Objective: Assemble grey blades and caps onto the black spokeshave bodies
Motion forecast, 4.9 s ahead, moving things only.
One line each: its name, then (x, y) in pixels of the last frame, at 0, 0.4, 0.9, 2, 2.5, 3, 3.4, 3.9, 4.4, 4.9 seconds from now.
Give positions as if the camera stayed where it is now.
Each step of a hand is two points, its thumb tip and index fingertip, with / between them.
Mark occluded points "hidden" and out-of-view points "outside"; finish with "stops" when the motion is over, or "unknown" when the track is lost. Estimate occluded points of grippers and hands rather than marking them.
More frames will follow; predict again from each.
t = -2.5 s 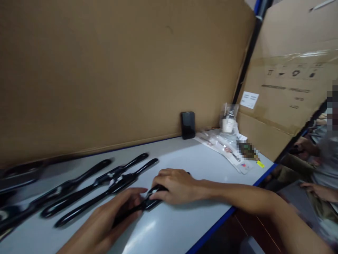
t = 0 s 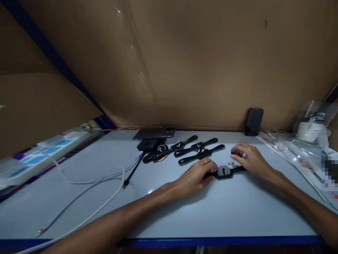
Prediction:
black spokeshave body: (224, 174) (223, 173) (225, 170) (245, 158) (251, 159) stops
black spokeshave body: (204, 154) (204, 154) (204, 154) (210, 159) (218, 174) (218, 169) stops
grey slotted blade: (224, 170) (223, 168) (233, 152) (236, 145) stops
left hand: (211, 176)/(217, 174) (214, 175)/(220, 162) (209, 163)/(215, 162) (205, 163)/(208, 155) (215, 182)/(217, 174) (213, 175)/(218, 164) stops
right hand: (231, 155)/(230, 154) (224, 164)/(225, 167) (234, 149)/(235, 151) (238, 153)/(236, 154) (218, 170)/(221, 170) (225, 164)/(222, 165) (225, 165)/(216, 166) (227, 166)/(216, 165) (227, 170)/(215, 171) (228, 167)/(218, 170)

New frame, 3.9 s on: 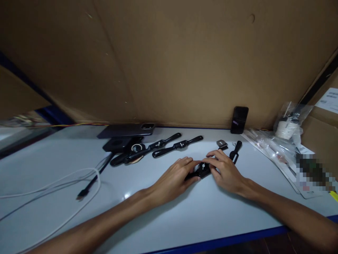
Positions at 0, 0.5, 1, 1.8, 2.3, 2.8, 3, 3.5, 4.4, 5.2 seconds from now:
black spokeshave body: (181, 145) (181, 145) (181, 145) (181, 145) (181, 145) (181, 145) (181, 145) (181, 145) (182, 145) (187, 150)
grey slotted blade: hidden hidden hidden hidden hidden (206, 166) (210, 155) (214, 154) (214, 154) hidden
left hand: (198, 176)/(203, 166) (198, 175)/(203, 168) (198, 175)/(203, 166) (197, 175)/(200, 170) (196, 176)/(200, 169) (196, 176)/(196, 174) (196, 176)/(195, 176) (195, 174)/(200, 170) (178, 150)/(181, 144) (185, 155)/(186, 151)
right hand: (212, 165)/(200, 165) (212, 169)/(199, 172) (213, 167)/(203, 170) (213, 166)/(198, 165) (202, 174)/(198, 162) (205, 167)/(206, 163) (211, 153)/(211, 153) (228, 143)/(228, 145) (228, 142)/(224, 144) (215, 162)/(208, 161)

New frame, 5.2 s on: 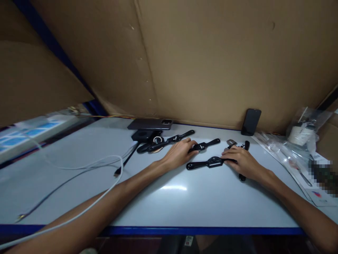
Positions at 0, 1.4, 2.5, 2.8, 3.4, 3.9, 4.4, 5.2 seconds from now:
black spokeshave body: (214, 162) (223, 148) stops
black spokeshave body: (200, 147) (215, 167) (216, 167) (216, 167) (215, 167) (214, 166) (216, 165) (211, 166)
left hand: (197, 151)/(197, 147) (212, 175)/(213, 164) (208, 171)/(210, 166) (207, 172)/(210, 165) (208, 171)/(210, 166) (208, 171)/(210, 165) (208, 171)/(211, 164) (204, 170)/(213, 159)
right hand: (224, 161)/(218, 159) (220, 166)/(215, 171) (223, 171)/(209, 158) (221, 170)/(210, 154) (221, 162)/(213, 154) (216, 162)/(215, 159) (224, 159)/(217, 165) (220, 170)/(214, 169)

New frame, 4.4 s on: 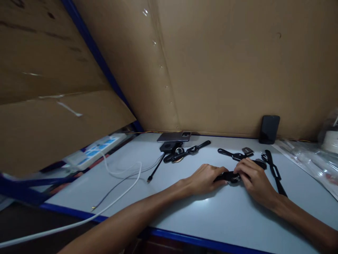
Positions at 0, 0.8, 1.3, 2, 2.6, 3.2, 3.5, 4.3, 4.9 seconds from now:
black spokeshave body: (233, 176) (228, 177) (230, 174) (231, 172) (240, 174) hidden hidden (241, 182) (241, 182)
black spokeshave body: (193, 150) (193, 150) (193, 150) (192, 150) (206, 159) (222, 167) (225, 170) (229, 171) (229, 173)
grey slotted blade: hidden (230, 178) (251, 159) (251, 164) (254, 164) (257, 165) stops
left hand: (225, 182)/(228, 174) (221, 181)/(230, 169) (221, 177)/(227, 170) (204, 150)/(204, 149) (211, 162)/(207, 159) (216, 174)/(219, 169) (224, 177)/(224, 174) (220, 176)/(226, 172) (220, 176)/(227, 171)
right hand: (241, 170)/(234, 176) (238, 182)/(231, 180) (252, 163)/(245, 163) (258, 168)/(242, 158) (242, 181)/(238, 185) (219, 172)/(224, 168) (223, 173)/(225, 169) (241, 175)/(224, 175) (238, 172)/(227, 175)

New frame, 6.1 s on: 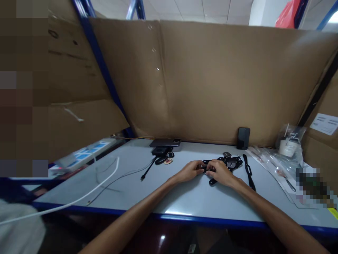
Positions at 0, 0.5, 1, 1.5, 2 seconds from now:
left hand: (206, 170)/(205, 168) (206, 167)/(204, 163) stops
right hand: (210, 172)/(206, 172) (207, 169)/(207, 167) (205, 167)/(208, 162) stops

